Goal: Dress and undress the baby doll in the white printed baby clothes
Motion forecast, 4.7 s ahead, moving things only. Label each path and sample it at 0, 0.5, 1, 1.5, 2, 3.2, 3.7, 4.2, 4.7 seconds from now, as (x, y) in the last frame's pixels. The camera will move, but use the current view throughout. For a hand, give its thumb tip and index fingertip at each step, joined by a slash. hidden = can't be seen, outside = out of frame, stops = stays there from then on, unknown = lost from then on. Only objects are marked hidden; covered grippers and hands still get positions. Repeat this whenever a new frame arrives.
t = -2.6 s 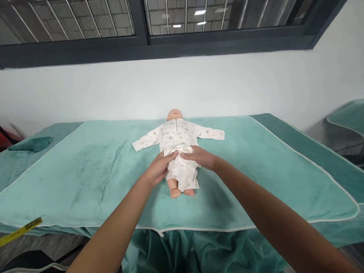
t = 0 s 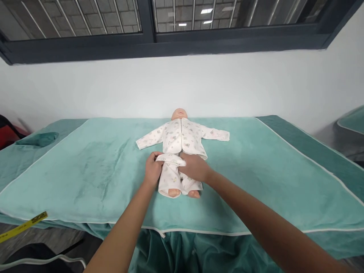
white printed baby pants: (176, 177) (182, 175) (182, 175) (182, 175) (182, 175) (183, 176) (182, 169) (182, 166) (181, 162)
white printed baby shirt: (183, 136) (183, 136) (181, 128) (182, 124) (181, 131) (179, 121) stops
left hand: (163, 164)/(164, 157) (172, 150)/(168, 143) (176, 138)/(173, 133) (180, 145)/(180, 134) (145, 144)/(142, 143) (168, 157)/(168, 163) (168, 152)/(167, 154) (168, 134)/(165, 136) (167, 127)/(165, 128)
right hand: (180, 168)/(179, 164) (183, 153)/(188, 140) (190, 137)/(194, 131) (186, 143)/(186, 135) (224, 136)/(227, 136) (194, 159)/(196, 159) (193, 149)/(192, 149) (190, 132)/(193, 134) (188, 122)/(190, 124)

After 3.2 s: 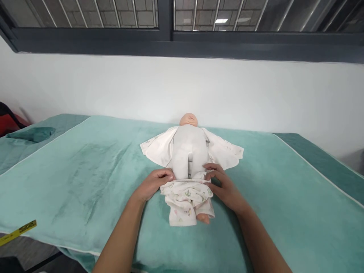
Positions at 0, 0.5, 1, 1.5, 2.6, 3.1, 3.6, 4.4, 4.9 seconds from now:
white printed baby pants: (187, 199) (186, 190) (186, 185) (185, 179) stops
left hand: (173, 178)/(172, 185) (173, 171)/(171, 172) (174, 145)/(171, 147) (173, 136)/(171, 137) (173, 154)/(175, 150) (177, 148)/(173, 147) (178, 145)/(174, 145) (180, 146)/(179, 145) (176, 150)/(174, 145)
right hand: (206, 184)/(207, 183) (203, 170)/(203, 169) (202, 147)/(204, 150) (199, 134)/(201, 137) (204, 153)/(206, 152) (205, 143)/(209, 146) (201, 144)/(199, 142) (202, 145)/(200, 141) (202, 148)/(198, 146)

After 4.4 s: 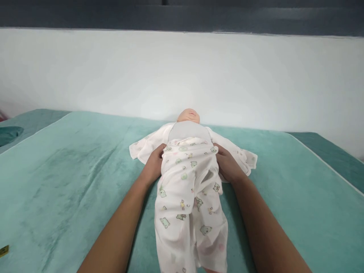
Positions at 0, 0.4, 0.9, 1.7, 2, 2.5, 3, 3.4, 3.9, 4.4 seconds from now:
white printed baby pants: (191, 197) (188, 196) (190, 198) (187, 196) (189, 193) (188, 189) (191, 184) (189, 184) stops
left hand: (177, 157)/(176, 155) (171, 161)/(170, 155) (167, 158)/(168, 155) (175, 143)/(172, 147) (169, 137)/(166, 141) (165, 138)/(164, 141) (169, 131)/(167, 135) (167, 135)/(167, 134) (165, 142)/(167, 142) (171, 155)/(173, 151)

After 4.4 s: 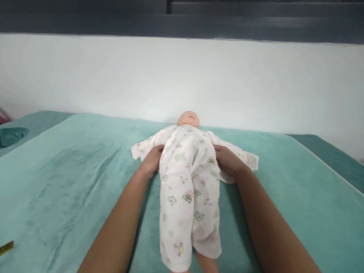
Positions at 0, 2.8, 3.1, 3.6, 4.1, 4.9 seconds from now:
left hand: (173, 156)/(175, 152) (171, 149)/(168, 145) (170, 140)/(168, 144) (161, 142)/(159, 147) (165, 149)/(168, 146) (183, 272)/(182, 248)
right hand: (205, 157)/(201, 152) (210, 142)/(209, 140) (197, 132)/(195, 131) (191, 126)/(194, 128) (211, 160)/(210, 153) outside/(189, 257)

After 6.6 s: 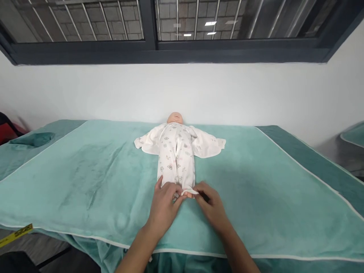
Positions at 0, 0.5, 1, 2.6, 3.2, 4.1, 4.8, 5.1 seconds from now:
white printed baby pants: (176, 157) (175, 159) (176, 164) (174, 162) (170, 165) stops
left hand: (185, 195)/(182, 197) (168, 190)/(170, 194) (164, 153)/(167, 149) unknown
right hand: (194, 194)/(193, 199) (197, 199)/(201, 209) (189, 155)/(183, 152) (185, 160)/(180, 159) (191, 162)/(189, 168) (203, 155)/(198, 156) (197, 132)/(196, 135) (174, 132)/(174, 136)

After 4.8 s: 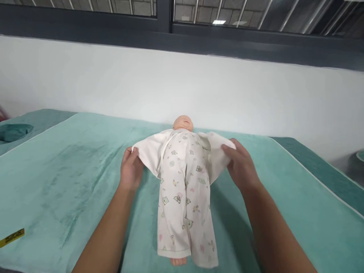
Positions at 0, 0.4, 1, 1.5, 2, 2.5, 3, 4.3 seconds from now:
left hand: (139, 149)/(138, 153) (136, 149)/(137, 149) (135, 148)/(136, 150) (148, 157)/(147, 158) (166, 167)/(165, 170) (170, 170)/(171, 166) (178, 179)/(184, 180) (185, 129)/(186, 130)
right hand: (221, 148)/(217, 150) (188, 144)/(187, 148) (169, 138)/(172, 137) (172, 135)/(164, 131) (184, 131)/(178, 133) (191, 137)/(196, 138) (191, 134)/(192, 138) (192, 131)/(192, 133)

